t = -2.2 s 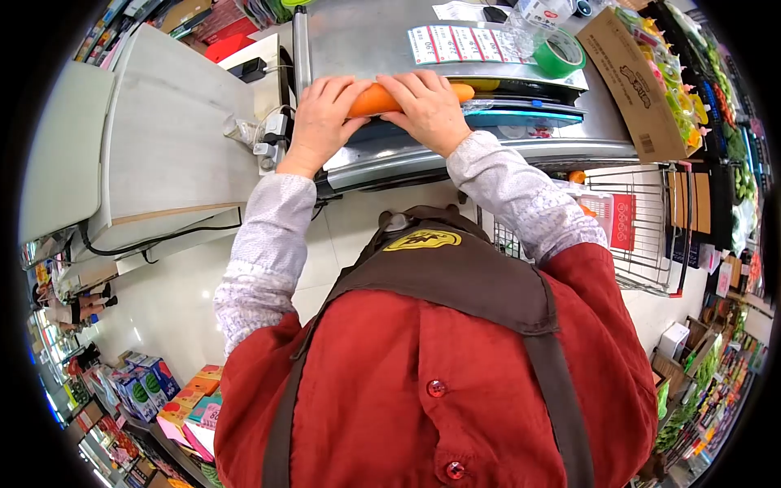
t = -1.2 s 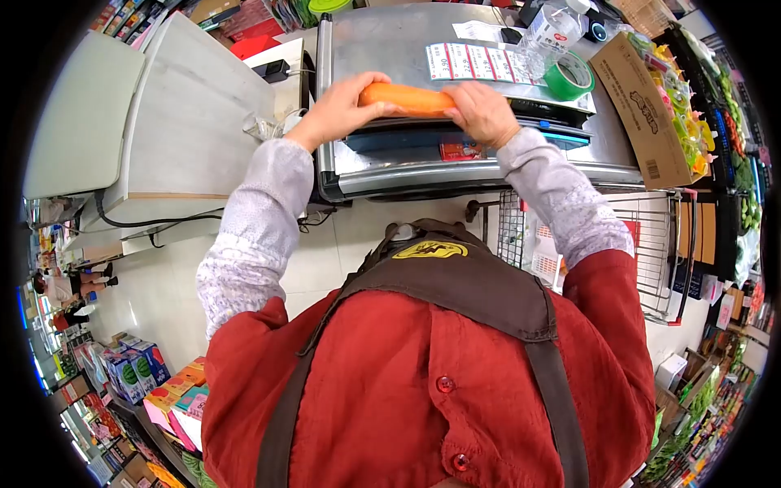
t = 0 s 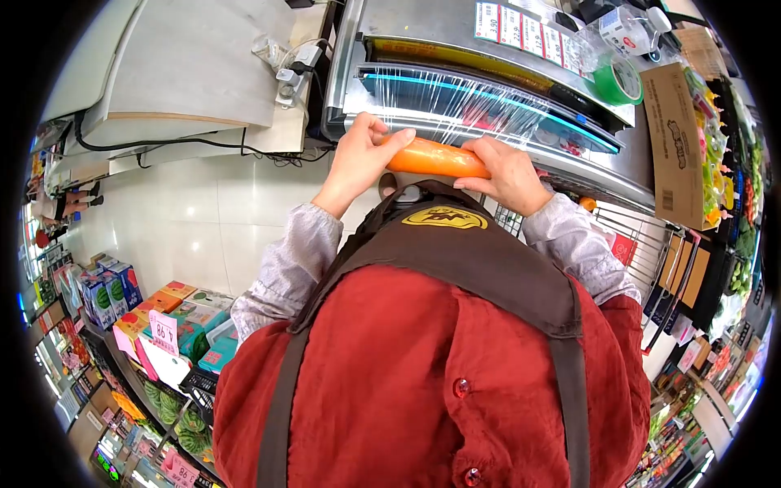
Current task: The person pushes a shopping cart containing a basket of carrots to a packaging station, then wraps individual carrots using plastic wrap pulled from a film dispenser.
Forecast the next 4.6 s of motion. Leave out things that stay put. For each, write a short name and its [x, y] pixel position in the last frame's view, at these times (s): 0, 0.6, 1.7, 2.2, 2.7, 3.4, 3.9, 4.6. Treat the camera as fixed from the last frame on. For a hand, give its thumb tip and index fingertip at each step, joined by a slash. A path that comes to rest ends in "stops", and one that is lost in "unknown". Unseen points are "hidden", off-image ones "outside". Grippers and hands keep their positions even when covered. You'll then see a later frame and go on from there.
long orange carrot: [439, 159] [438, 154] [446, 140] [453, 134] [461, 136] [457, 137] [455, 134] [454, 102]
left hand: [410, 136]/[387, 134] [387, 124]/[390, 128] [366, 134]/[374, 122] [426, 128]/[438, 117] [421, 128]/[431, 118] [419, 125]/[428, 118] [426, 117]/[430, 117] [447, 83]/[442, 81]
right hand: [459, 181]/[468, 149] [468, 183]/[471, 148] [478, 151]/[476, 145] [499, 137]/[494, 124] [497, 177]/[521, 163] [548, 144]/[553, 142] [491, 161]/[495, 127] [483, 129]/[484, 93]

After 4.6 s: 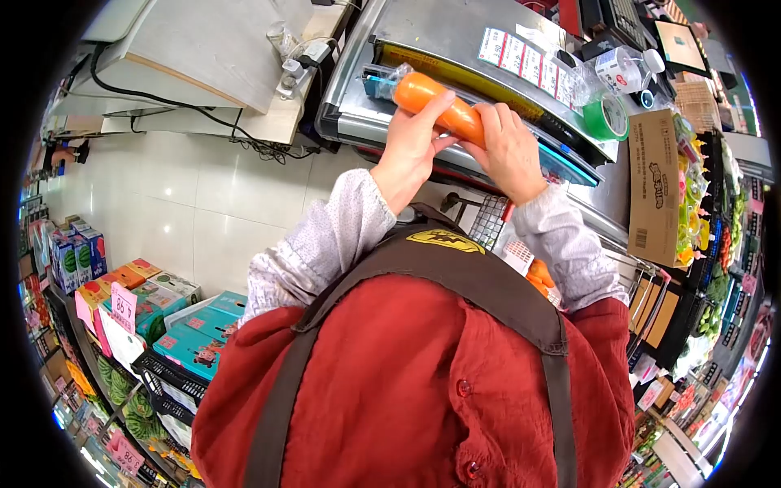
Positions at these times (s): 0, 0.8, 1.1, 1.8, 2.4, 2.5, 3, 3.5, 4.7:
long orange carrot: [449, 112] [431, 166] [432, 158] [445, 146] [434, 168] [439, 179] [340, 185] [291, 172] [265, 213]
left hand: [446, 93]/[441, 92] [416, 170]/[418, 156] [427, 154]/[427, 134] [439, 120]/[431, 120] [432, 147]/[420, 140] [432, 158]/[418, 148] [343, 172]/[330, 169] [322, 177]/[292, 150] [305, 229]/[279, 171]
right hand: [471, 142]/[478, 108] [450, 197]/[453, 166] [456, 185]/[458, 157] [449, 119]/[457, 87] [448, 112]/[452, 84] [448, 110]/[452, 84] [445, 109]/[450, 80] [365, 160]/[363, 121] [269, 184]/[282, 176]

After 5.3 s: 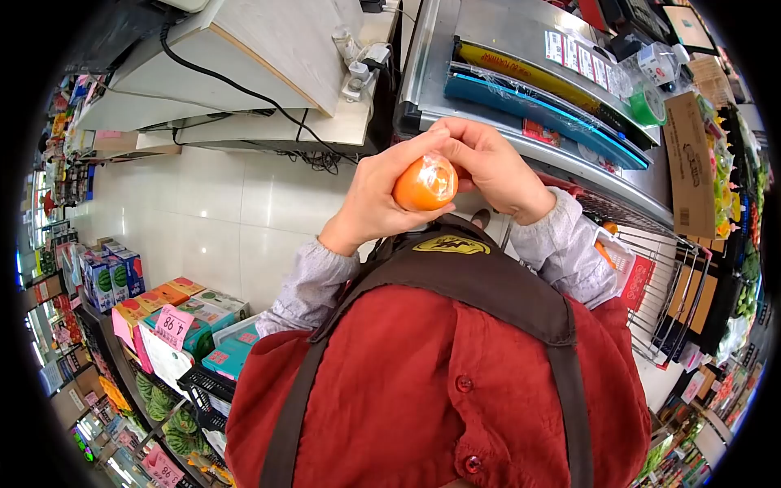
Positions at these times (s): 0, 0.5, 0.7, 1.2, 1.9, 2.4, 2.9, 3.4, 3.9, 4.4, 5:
long orange carrot: [426, 183] [416, 145] [386, 129] [381, 117] [411, 109] [445, 104] [628, 169] [669, 207] [663, 161] stops
tapered orange carrot: hidden hidden hidden hidden hidden hidden hidden [620, 263] [620, 263] [620, 263] [603, 253]
left hand: [449, 204]/[439, 137] [421, 113]/[415, 96] [365, 79]/[372, 79] [354, 69]/[350, 76] [358, 56]/[377, 66] [447, 56]/[430, 54] [648, 174]/[642, 141] [678, 204]/[660, 198] [617, 207]/[607, 210] [599, 211]/[590, 211] [585, 213]/[573, 213]
right hand: [433, 135]/[432, 152] [447, 107]/[438, 119] [470, 130]/[459, 139] [447, 170]/[455, 164] [471, 149]/[473, 143] [494, 163]/[491, 149] [600, 211]/[610, 199] [650, 228]/[649, 221] [658, 178]/[657, 182] [653, 253]/[645, 258] [595, 255]/[589, 258]

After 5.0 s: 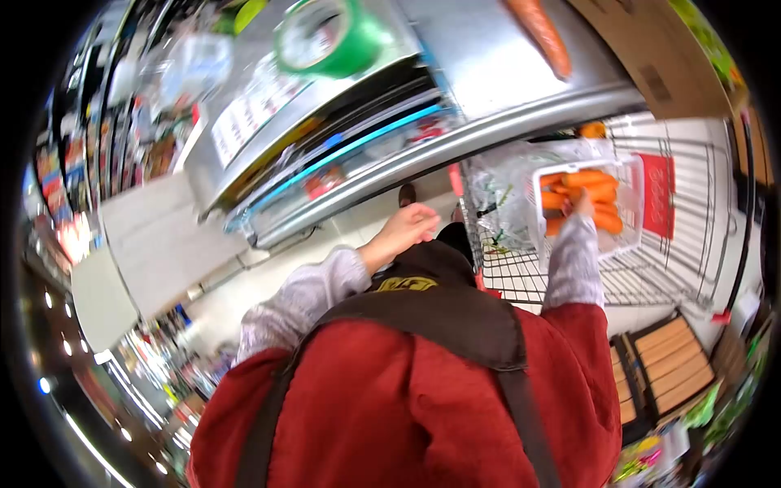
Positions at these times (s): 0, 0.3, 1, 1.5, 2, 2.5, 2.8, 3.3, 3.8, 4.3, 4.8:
tapered orange carrot: [588, 179] [577, 228] [264, 288] [222, 233] [224, 228] [223, 224] [226, 220] [220, 223] stops
left hand: [438, 217]/[436, 216] [460, 242]/[464, 222] [269, 300]/[279, 274] [234, 227]/[248, 225] [237, 232]/[242, 233] [224, 236]/[229, 235] [223, 234]/[229, 232] [226, 231]/[197, 222] [217, 228]/[197, 214] [225, 249]/[187, 233] [212, 236]/[207, 236]
right hand: [577, 187]/[575, 191] [566, 244]/[554, 226] [291, 289]/[255, 277] [243, 234]/[217, 217] [244, 227]/[216, 215] [250, 228]/[213, 215] [251, 219]/[216, 209] [245, 217]/[215, 207] [250, 203]/[224, 192] [234, 209]/[227, 190] [234, 208]/[228, 193]

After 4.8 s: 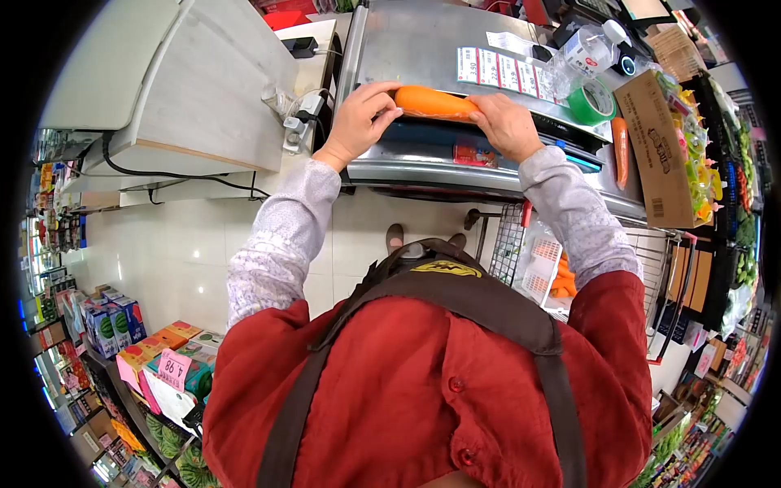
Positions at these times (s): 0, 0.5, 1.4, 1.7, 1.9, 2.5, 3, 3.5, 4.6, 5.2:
tapered orange carrot: [444, 105] [448, 97] [442, 205] [441, 201] [443, 197] [443, 183] [444, 156] [454, 135] [456, 177] [449, 195]
left hand: [397, 111]/[389, 107] [404, 88]/[394, 90] [404, 192]/[389, 187] [400, 178]/[414, 177] [401, 173]/[422, 177] [396, 166]/[416, 175] [441, 160]/[439, 145] [455, 137]/[444, 132] [444, 155]/[440, 151] [444, 179]/[434, 167]
right hand: [473, 114]/[471, 100] [467, 113]/[477, 96] [466, 208]/[476, 202] [465, 197]/[471, 197] [469, 194]/[473, 190] [460, 199]/[457, 168] [460, 186]/[458, 158] [480, 162]/[467, 126] [455, 142]/[453, 108] [453, 139]/[451, 112]

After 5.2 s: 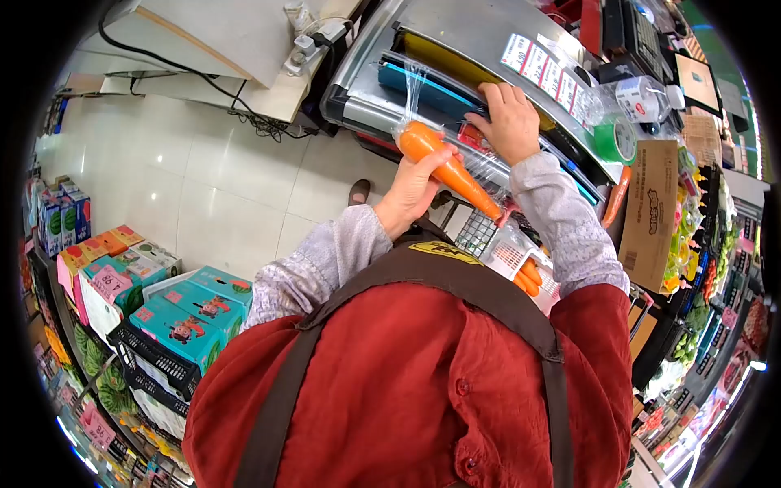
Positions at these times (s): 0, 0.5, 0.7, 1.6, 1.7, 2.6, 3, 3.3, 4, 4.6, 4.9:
tapered orange carrot: [449, 170] [371, 209] [345, 159] [347, 129] [349, 128] [366, 112] [368, 119] [375, 128] [394, 154] [408, 117] [386, 83]
left hand: [451, 152]/[444, 136] [371, 183]/[362, 182] [365, 154]/[348, 141] [380, 148]/[364, 114] [380, 148]/[365, 112] [382, 129]/[372, 92] [384, 137]/[373, 97] [396, 153]/[387, 111] [410, 171]/[408, 124] [429, 91]/[431, 81] [382, 20]/[394, 34]
right hand: [473, 115]/[483, 88] [471, 114]/[481, 89] [468, 115]/[479, 84] [366, 149]/[368, 136] [368, 149]/[373, 137] [395, 127]/[409, 104] [394, 133]/[402, 118] [400, 136]/[413, 131] [413, 108]/[406, 122] [448, 90]/[437, 92] [443, 155]/[445, 134]

